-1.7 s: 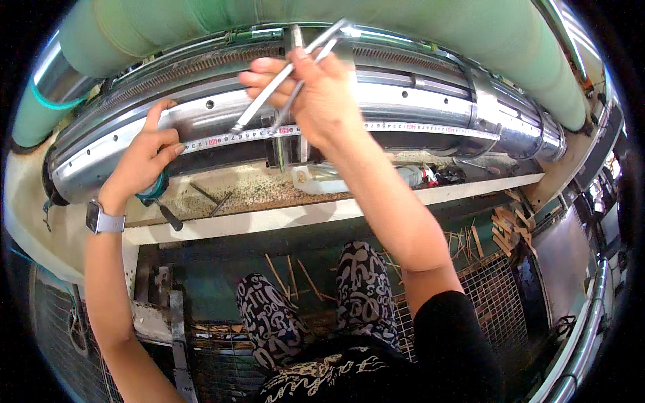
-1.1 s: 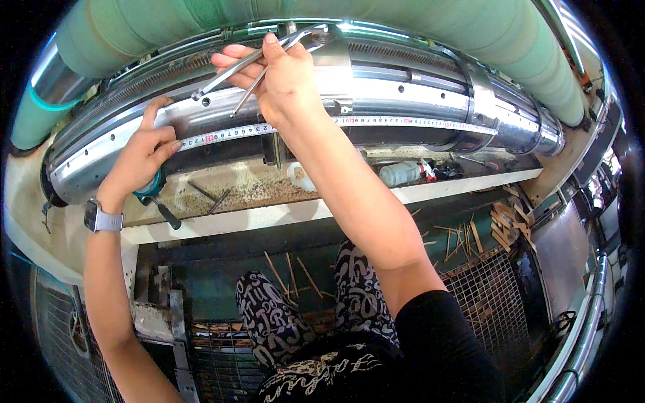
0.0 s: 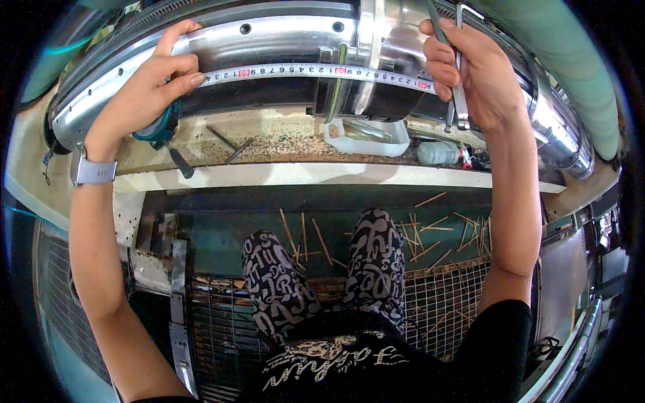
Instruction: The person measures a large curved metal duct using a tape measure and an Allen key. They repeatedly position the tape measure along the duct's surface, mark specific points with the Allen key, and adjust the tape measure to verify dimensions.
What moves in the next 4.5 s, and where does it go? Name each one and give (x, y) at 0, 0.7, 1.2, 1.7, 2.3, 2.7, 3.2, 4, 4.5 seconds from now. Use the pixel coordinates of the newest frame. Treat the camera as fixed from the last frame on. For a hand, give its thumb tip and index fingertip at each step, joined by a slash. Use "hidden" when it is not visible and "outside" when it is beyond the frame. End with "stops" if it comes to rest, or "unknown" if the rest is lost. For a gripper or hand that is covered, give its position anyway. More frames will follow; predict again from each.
large silver Allen key: (450, 66) (404, 53) (383, 46) (375, 46) (364, 44) (381, 55) (336, 188) (342, 137) (345, 136)
thin silver Allen key: (456, 71) (424, 70) (411, 65) (405, 66) (399, 66) (405, 68) (367, 194) hidden hidden
right hand: (446, 19)/(417, 28) (413, 5)/(391, 25) outside/(377, 29) outside/(367, 27) outside/(366, 23) outside/(387, 8) (380, 183)/(377, 177) (363, 142)/(360, 136) (362, 143)/(356, 135)

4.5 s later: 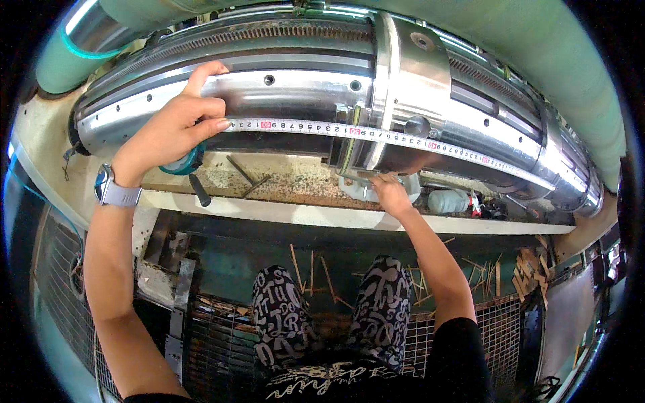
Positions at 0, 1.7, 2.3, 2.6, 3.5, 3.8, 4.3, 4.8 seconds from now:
large silver Allen key: (361, 179) (384, 187) (384, 187) (384, 187) (384, 187) (384, 187) (364, 176) (360, 246)
thin silver Allen key: hidden (426, 184) (445, 189) (449, 182) (426, 183) (429, 195) (426, 203) (426, 203)
right hand: (377, 188)/(372, 180) (426, 182)/(420, 181) (451, 163)/(435, 162) (454, 180)/(442, 166) (433, 182)/(433, 197) (421, 197)/(429, 188) (375, 188)/(374, 180) (383, 259)/(386, 245)

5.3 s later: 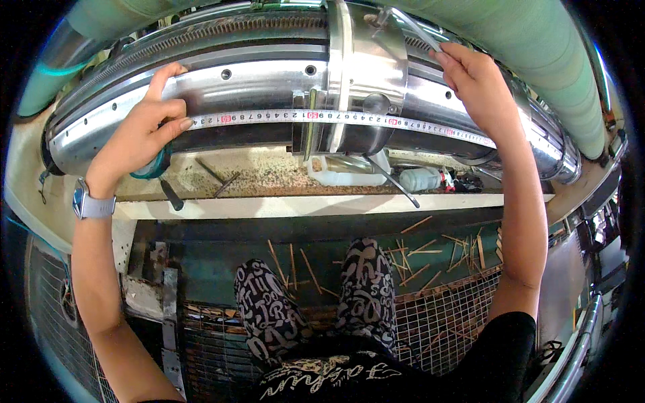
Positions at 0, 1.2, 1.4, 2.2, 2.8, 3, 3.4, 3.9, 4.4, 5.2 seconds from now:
large silver Allen key: (415, 28) (420, 33) (421, 33) (422, 35) (426, 38) hidden hidden hidden (333, 253) (357, 171)
right hand: (441, 57)/(441, 64) (439, 45)/(448, 47) (439, 45)/(448, 48) (439, 48)/(446, 46) (442, 41)/(458, 56) (440, 43)/(455, 61) (438, 44)/(454, 66) (439, 46)/(451, 66) (372, 245)/(381, 232) (402, 210)/(412, 184)

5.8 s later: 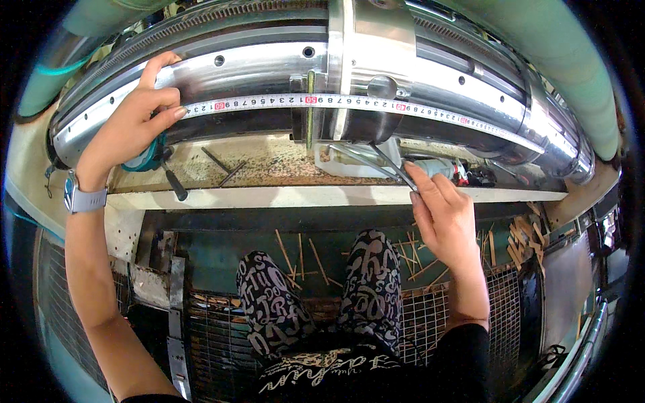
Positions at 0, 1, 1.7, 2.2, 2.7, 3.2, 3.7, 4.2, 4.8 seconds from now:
thin silver Allen key: (396, 169) (379, 152) (396, 162) (386, 167) (398, 155) (396, 150) (376, 147) (390, 167) (396, 142)
right hand: (417, 199)/(412, 168) (386, 194)/(405, 171) (417, 150)/(404, 145) (400, 186)/(404, 168) (399, 162)/(418, 171) (422, 150)/(403, 160) (390, 155)/(375, 157) (394, 190)/(401, 174) (393, 138)/(400, 143)

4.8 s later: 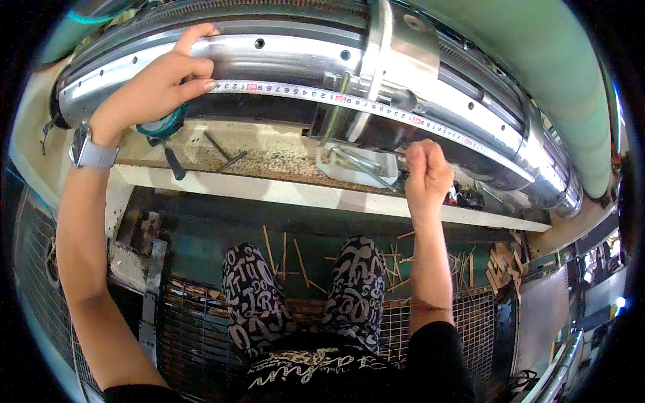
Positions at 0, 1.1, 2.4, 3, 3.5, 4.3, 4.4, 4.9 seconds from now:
thin silver Allen key: (404, 153) (408, 165) hidden (410, 158) (405, 152) (399, 154) (403, 152) (409, 131)
right hand: (404, 149)/(408, 155) (404, 182)/(400, 158) (382, 171)/(407, 165) (417, 154)/(434, 170) (417, 148)/(419, 152) (416, 155)/(404, 147) (414, 160)/(403, 148) (425, 155)/(417, 140)

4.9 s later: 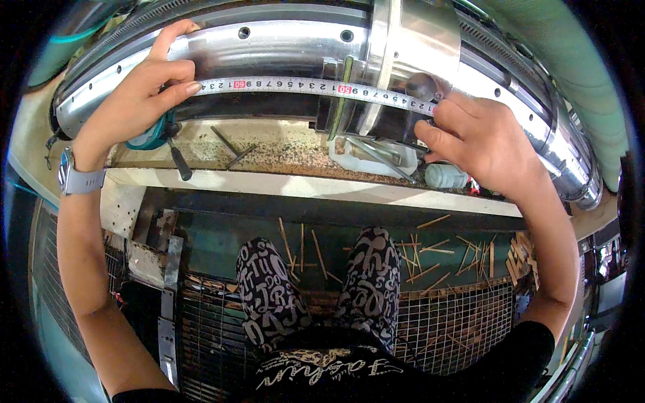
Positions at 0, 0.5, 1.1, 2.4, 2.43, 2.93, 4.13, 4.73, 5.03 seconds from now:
teal tape measure with white tape: (150, 136) (152, 135) (152, 135) (276, 217) (266, 229) hidden (280, 212) (284, 212) (287, 210)
thin silver Allen key: (427, 123) (422, 142) (416, 163) (405, 168) (405, 170) (442, 168) (416, 135) (416, 136) (407, 148)
left hand: (189, 88)/(169, 93) (189, 86)/(170, 92) (187, 83)/(169, 92) (334, 180)/(312, 168) (322, 193)/(304, 180) (296, 185)/(288, 175) (291, 179)/(284, 167) (295, 177)/(285, 169) (297, 174)/(285, 167)
right hand: (446, 151)/(437, 133) (437, 152)/(442, 130) (425, 177)/(447, 168) (401, 194)/(410, 176) (402, 194)/(410, 176) (436, 164)/(429, 155) (421, 145)/(427, 155) (420, 144)/(424, 149) (412, 157)/(403, 170)

